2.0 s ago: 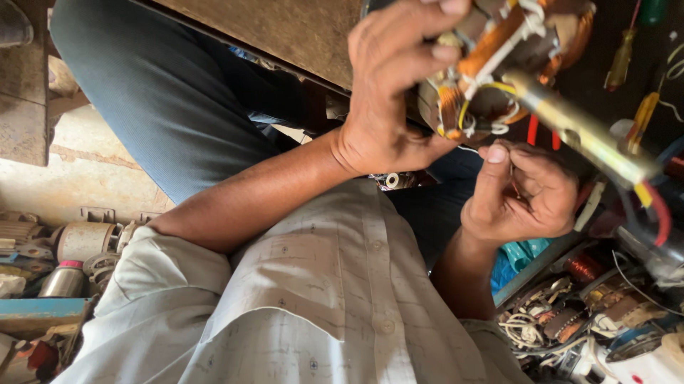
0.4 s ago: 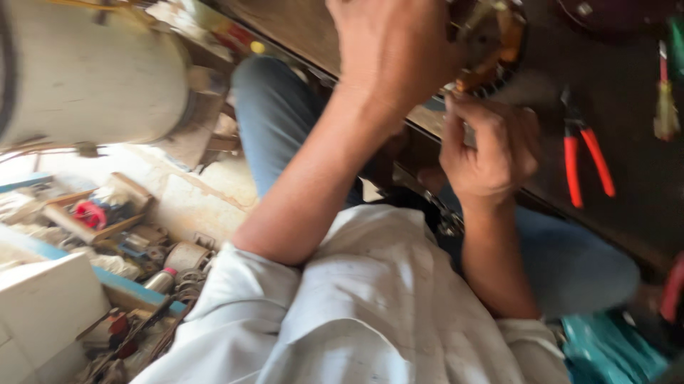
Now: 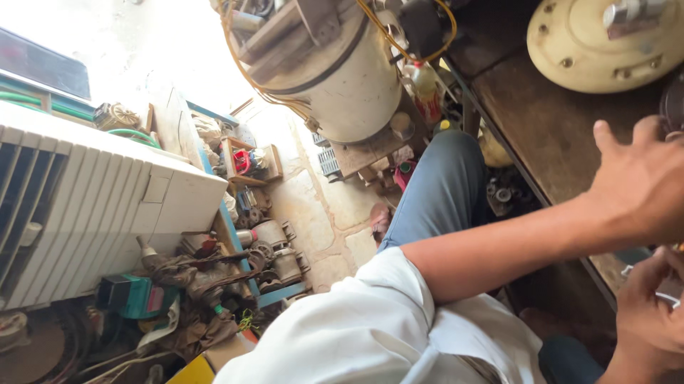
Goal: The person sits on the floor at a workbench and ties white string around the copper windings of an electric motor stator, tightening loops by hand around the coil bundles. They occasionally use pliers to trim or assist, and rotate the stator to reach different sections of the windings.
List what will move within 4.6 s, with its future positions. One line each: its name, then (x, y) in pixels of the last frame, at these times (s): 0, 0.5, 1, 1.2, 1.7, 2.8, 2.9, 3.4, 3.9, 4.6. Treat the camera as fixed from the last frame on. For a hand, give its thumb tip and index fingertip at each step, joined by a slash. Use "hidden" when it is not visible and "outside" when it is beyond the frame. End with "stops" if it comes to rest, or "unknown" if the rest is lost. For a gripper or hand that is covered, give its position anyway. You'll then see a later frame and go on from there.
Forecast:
motor stator with copper windings: (675, 247) (682, 247) (683, 254) outside outside outside outside outside outside outside
bundle of white string: hidden (656, 294) (660, 297) (663, 298) outside (679, 297) (677, 296) (669, 292) (680, 290) (680, 290)
thin copper threading wire: hidden hidden hidden hidden hidden hidden hidden (652, 285) (659, 269) hidden
left hand: outside outside outside outside (625, 294)/outside (636, 296)/(608, 295) (640, 298)/(612, 297) (646, 298)/(617, 300) (623, 266)/(619, 224) (629, 274)/(675, 179)
right hand: (659, 255)/(660, 242) (662, 264)/(658, 257) (654, 282)/(654, 278) (650, 277)/(650, 273) outside outside outside outside outside outside

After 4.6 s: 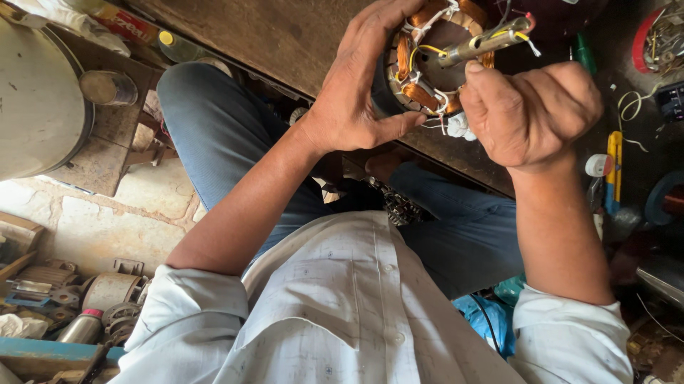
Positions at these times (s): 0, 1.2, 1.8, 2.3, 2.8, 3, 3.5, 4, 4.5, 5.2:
motor stator with copper windings: (444, 55) (443, 57) (440, 65) (445, 64) (439, 76) (429, 81) (436, 81) (436, 81) (436, 81) (454, 89)
bundle of white string: (461, 127) (461, 127) (461, 127) (461, 127) (461, 127) (461, 127) (465, 130) (468, 128) (512, 119) (515, 125)
thin copper threading wire: hidden (486, 67) (453, 64) (447, 60) hidden hidden hidden hidden hidden hidden
left hand: (416, 119)/(405, 13) (418, 112)/(412, 25) (439, 80)/(436, 64) (434, 56)/(437, 54) (439, 80)/(432, 75) (455, 87)/(451, 81) unknown
right hand: (484, 63)/(481, 59) (528, 61)/(545, 66) (473, 92)/(547, 34) (468, 82)/(509, 55) (474, 103)/(518, 80) (445, 101)/(485, 72) (480, 84)/(496, 77) (466, 92)/(469, 92) (471, 96)/(473, 93) (490, 93)/(501, 88)

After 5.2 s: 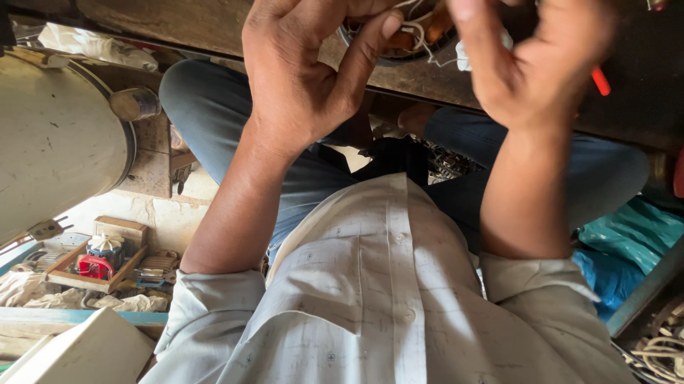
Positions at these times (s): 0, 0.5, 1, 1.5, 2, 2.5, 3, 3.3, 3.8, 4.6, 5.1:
motor stator with copper windings: (406, 19) (401, 26) (388, 37) (384, 29) (383, 39) (404, 24) (424, 7) outside outside outside (405, 1)
bundle of white string: (470, 53) (475, 41) (467, 63) (468, 56) (459, 66) (459, 44) (445, 60) (505, 27) (430, 61) (468, 61) (447, 65)
left hand: (394, 17)/(384, 9) (384, 28)/(371, 16) (387, 49)/(391, 33) (363, 80)/(386, 41) (360, 68)/(374, 51) (360, 37)/(386, 14) (376, 39)/(416, 6) (393, 51)/(428, 20) (397, 54)/(396, 40) (394, 55)/(413, 30) (394, 69)/(395, 47)
right hand: (469, 7)/outside (432, 69)/(440, 63) (443, 64)/(464, 37) (447, 50)/(446, 46) (408, 49)/(418, 36) (426, 67)/(447, 52) (428, 52)/(448, 56) (426, 58)/(439, 61) (433, 63)/(443, 51) (413, 50)/(423, 37) (422, 54)/(434, 55)

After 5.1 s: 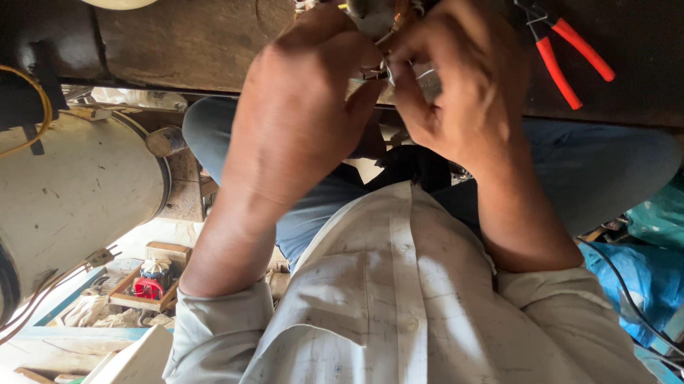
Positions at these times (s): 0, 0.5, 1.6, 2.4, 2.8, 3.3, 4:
motor stator with copper windings: (372, 21) (369, 11) (365, 15) (369, 29) (361, 31) (339, 28) (318, 37)
bundle of white string: (425, 75) (432, 75) (434, 75) (449, 55) (431, 83) (423, 78) (398, 87)
left hand: (372, 85)/(369, 66) (342, 62)/(349, 26) (353, 66)/(376, 38) (358, 56)/(372, 26) (346, 56)/(351, 37) (341, 88)/(336, 74) (333, 93)/(318, 77)
right hand: (403, 66)/(414, 66) (415, 69)/(418, 67) (391, 60)/(403, 54) (405, 82)/(415, 76) (410, 90)/(423, 86) (391, 72)/(402, 69) (359, 67)/(366, 66)

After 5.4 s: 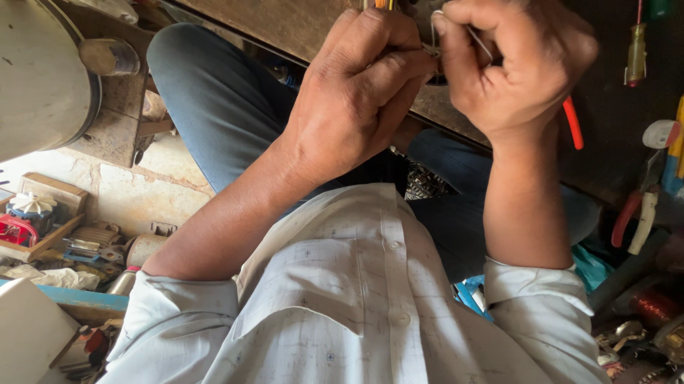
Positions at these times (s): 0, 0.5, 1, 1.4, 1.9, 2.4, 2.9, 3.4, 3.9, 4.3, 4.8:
motor stator with copper windings: (417, 21) (435, 9) outside outside outside outside outside (464, 2) (472, 14) (469, 13) (466, 13)
bundle of white string: (476, 45) (461, 46) (456, 86) (546, 59) outside outside outside stops
left hand: (419, 80)/(431, 64) (408, 90)/(442, 66) (422, 79)/(439, 72) (430, 82)/(449, 78) (455, 64)/(484, 24) unknown
right hand: (456, 21)/(460, 24) (454, 24)/(460, 21) (475, 88)/(522, 65) (562, 97)/(586, 88) outside outside (497, 98)/(523, 85) (477, 73)/(487, 67) (477, 69)/(479, 69) stops

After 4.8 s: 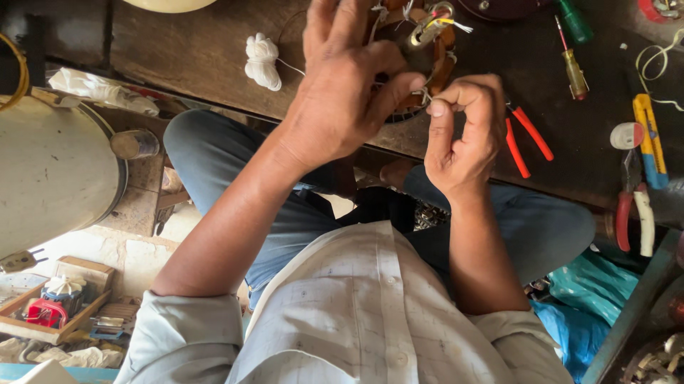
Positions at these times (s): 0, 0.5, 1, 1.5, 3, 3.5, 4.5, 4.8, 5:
motor stator with copper windings: (406, 55) (409, 57) (417, 59) (412, 65) (418, 73) (410, 77) (424, 73) (420, 68) (414, 66)
left hand: (418, 83)/(401, 71) (407, 77)/(395, 70) (417, 102)/(421, 85) (405, 100)/(409, 89) (403, 88)/(403, 87) (405, 87)/(402, 81) (406, 87)/(399, 81) (397, 89)/(405, 66) (402, 88)/(413, 64)
right hand: (436, 98)/(442, 100) (439, 99)/(443, 102) (431, 98)/(438, 94) (424, 92)/(459, 84) (417, 103)/(431, 85) (432, 91)/(434, 89) (433, 117)/(446, 111) (429, 110)/(440, 106) (426, 107)/(437, 102)

